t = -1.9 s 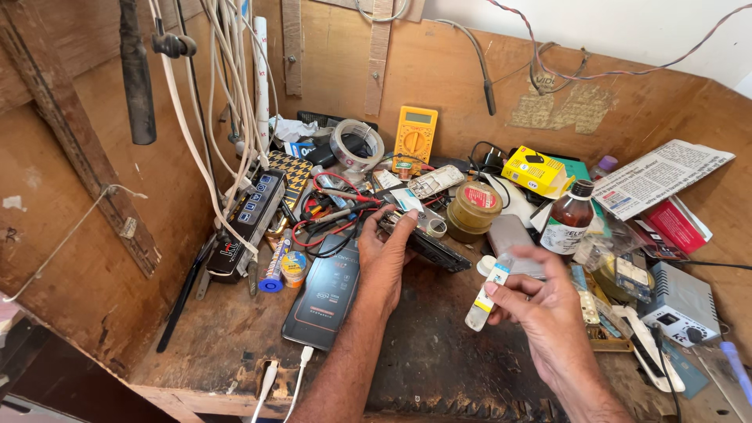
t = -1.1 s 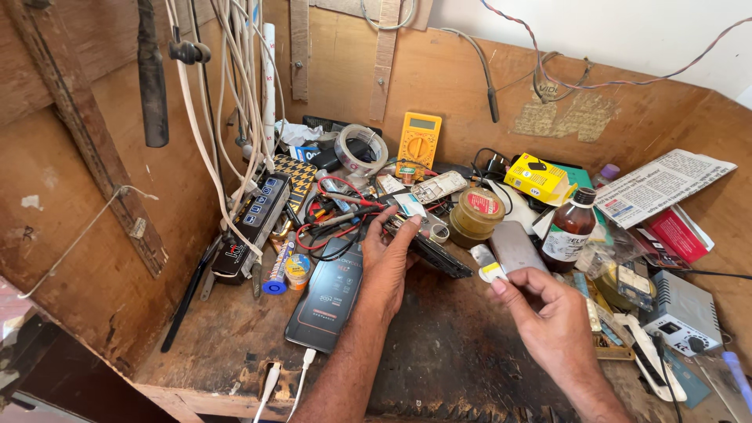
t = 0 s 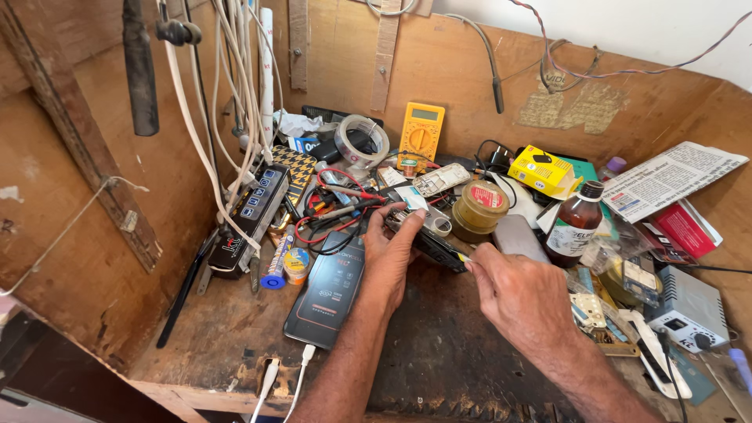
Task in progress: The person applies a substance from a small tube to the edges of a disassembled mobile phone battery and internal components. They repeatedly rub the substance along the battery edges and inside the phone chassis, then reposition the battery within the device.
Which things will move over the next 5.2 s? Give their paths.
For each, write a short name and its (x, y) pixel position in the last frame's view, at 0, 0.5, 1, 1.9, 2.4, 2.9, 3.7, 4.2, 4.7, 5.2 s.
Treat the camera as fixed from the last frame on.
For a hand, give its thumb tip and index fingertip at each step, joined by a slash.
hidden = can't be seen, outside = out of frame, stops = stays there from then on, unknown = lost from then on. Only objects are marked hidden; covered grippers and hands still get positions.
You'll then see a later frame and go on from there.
thin white, yellow and blue flattened tube: (463, 258) (456, 255) (465, 258) hidden hidden (455, 256) (449, 265) (445, 270) (447, 271) (486, 267)
right hand: (467, 268)/(482, 265) (467, 264)/(474, 265) (473, 260)/(481, 251) (472, 272)/(474, 268) (471, 273)/(470, 266) (458, 259)/(470, 263) (476, 287)/(476, 283) (462, 298)/(464, 288) (459, 298)/(463, 291) (488, 271)/(502, 274)

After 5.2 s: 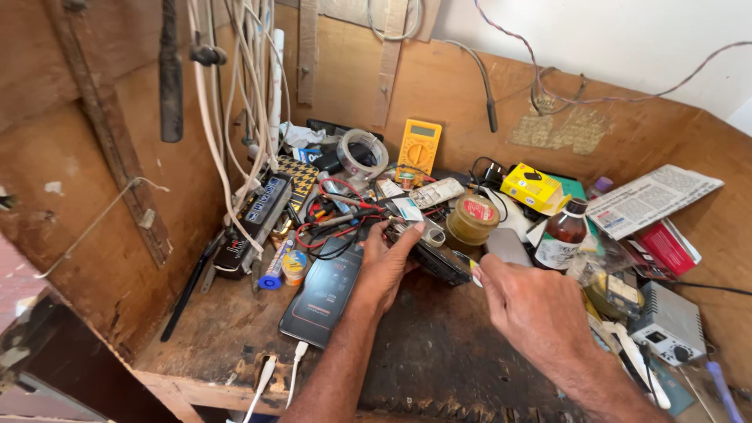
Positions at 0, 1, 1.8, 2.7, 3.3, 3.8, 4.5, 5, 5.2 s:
thin white, yellow and blue flattened tube: (475, 273) (451, 276) hidden hidden (444, 278) (453, 282) (459, 281) (448, 275) (446, 276)
right hand: (476, 276)/(489, 279) (458, 284)/(467, 290) (451, 287)/(470, 286) (466, 302)/(466, 296) (455, 311)/(459, 296) (459, 287)/(473, 293) (461, 297)/(480, 304) (454, 284)/(469, 292) (449, 283)/(464, 293)

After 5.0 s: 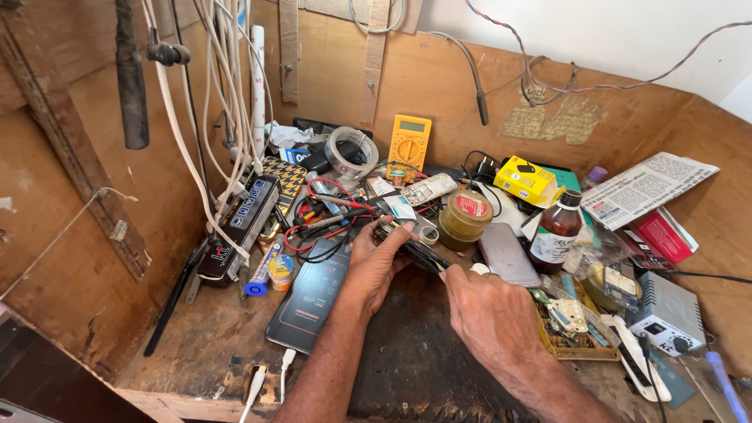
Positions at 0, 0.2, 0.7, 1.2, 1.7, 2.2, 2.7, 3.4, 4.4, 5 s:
thin white, yellow and blue flattened tube: (441, 271) (438, 273) (439, 269) (440, 266) (440, 262) (443, 260) (440, 255) (448, 248) (465, 237) (465, 237)
brown bottle with white label: (556, 231) (556, 231) (556, 231) (556, 231) (556, 231) (556, 231) (556, 231) (556, 231) (551, 198) (508, 178)
left hand: (407, 226)/(394, 216) (407, 227)/(393, 215) (408, 227)/(395, 216) (409, 228)/(398, 217) (410, 229)/(398, 215) (412, 228)/(401, 217) (412, 226)/(394, 218) (409, 219)/(400, 222) (392, 222)/(396, 225) (391, 221)/(393, 226)
right hand: (447, 281)/(463, 289) (441, 280)/(458, 289) (438, 279)/(452, 285) (438, 275)/(452, 278) (445, 266)/(459, 275) (448, 264)/(465, 274) (443, 259)/(460, 265) (454, 250)/(470, 245) (526, 218)/(559, 176) (495, 211)/(458, 189)

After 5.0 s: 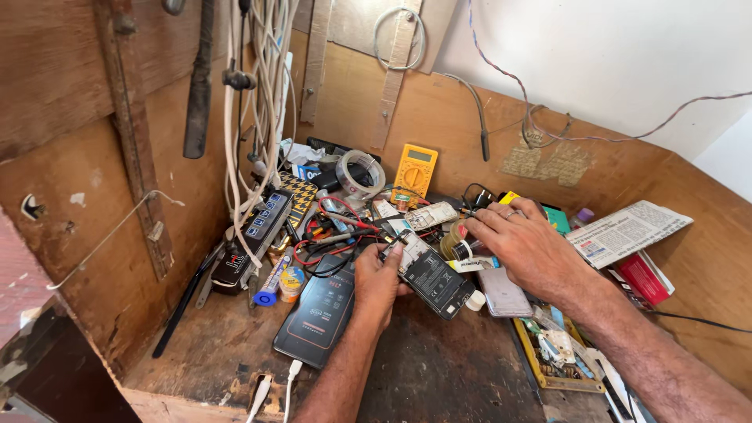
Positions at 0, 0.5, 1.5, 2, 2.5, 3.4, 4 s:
brown bottle with white label: (521, 215) (511, 212) (508, 213) (510, 216) (513, 204) (562, 263) (555, 268)
right hand: (502, 244)/(469, 220) (499, 243)/(457, 226) (477, 246)/(460, 227) (477, 247)/(461, 229) (501, 225)/(502, 184) (544, 264)/(563, 252) (530, 266)/(580, 249)

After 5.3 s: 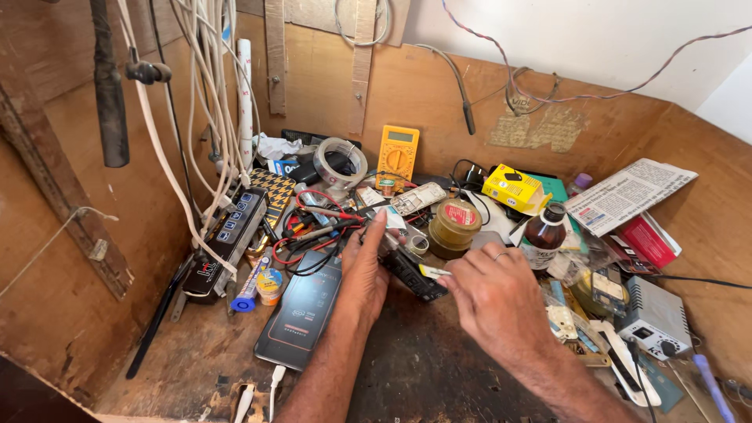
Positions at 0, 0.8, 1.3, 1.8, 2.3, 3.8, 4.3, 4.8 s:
thin white, yellow and blue flattened tube: (434, 273) (435, 283) (433, 284) (430, 279) (432, 281) (440, 289) (432, 283) (431, 284)
left hand: (378, 215)/(385, 222) (376, 231)/(378, 224) (375, 230)/(377, 228) (382, 227)/(379, 228) stops
right hand: (444, 281)/(454, 276) (447, 291)/(451, 289) (447, 296)/(454, 298) (437, 289)/(449, 294) (441, 285)/(456, 299) (447, 301)/(463, 306) (437, 294)/(451, 301) (436, 292)/(450, 301)

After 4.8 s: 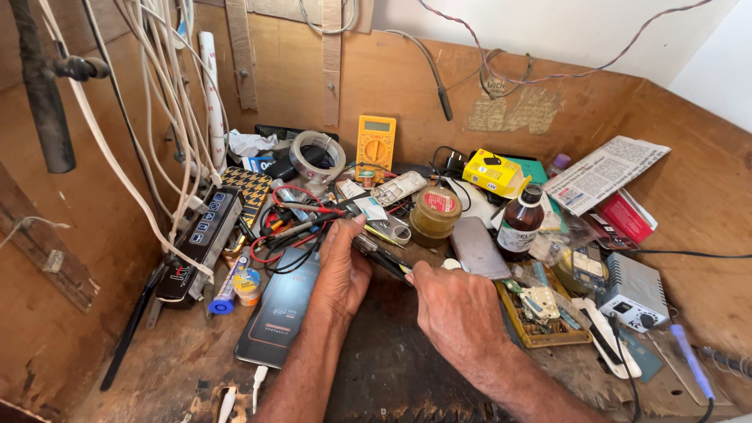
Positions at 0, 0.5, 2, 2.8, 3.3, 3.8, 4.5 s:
thin white, yellow and blue flattened tube: (407, 271) (405, 269) (407, 273) (423, 288) (419, 294) (418, 299) (437, 304)
right hand: (413, 280)/(427, 288) (410, 281)/(426, 289) (412, 282)/(429, 286) (427, 298)/(442, 301) (423, 314)/(434, 313) (413, 320)/(427, 327) (441, 318)/(455, 324)

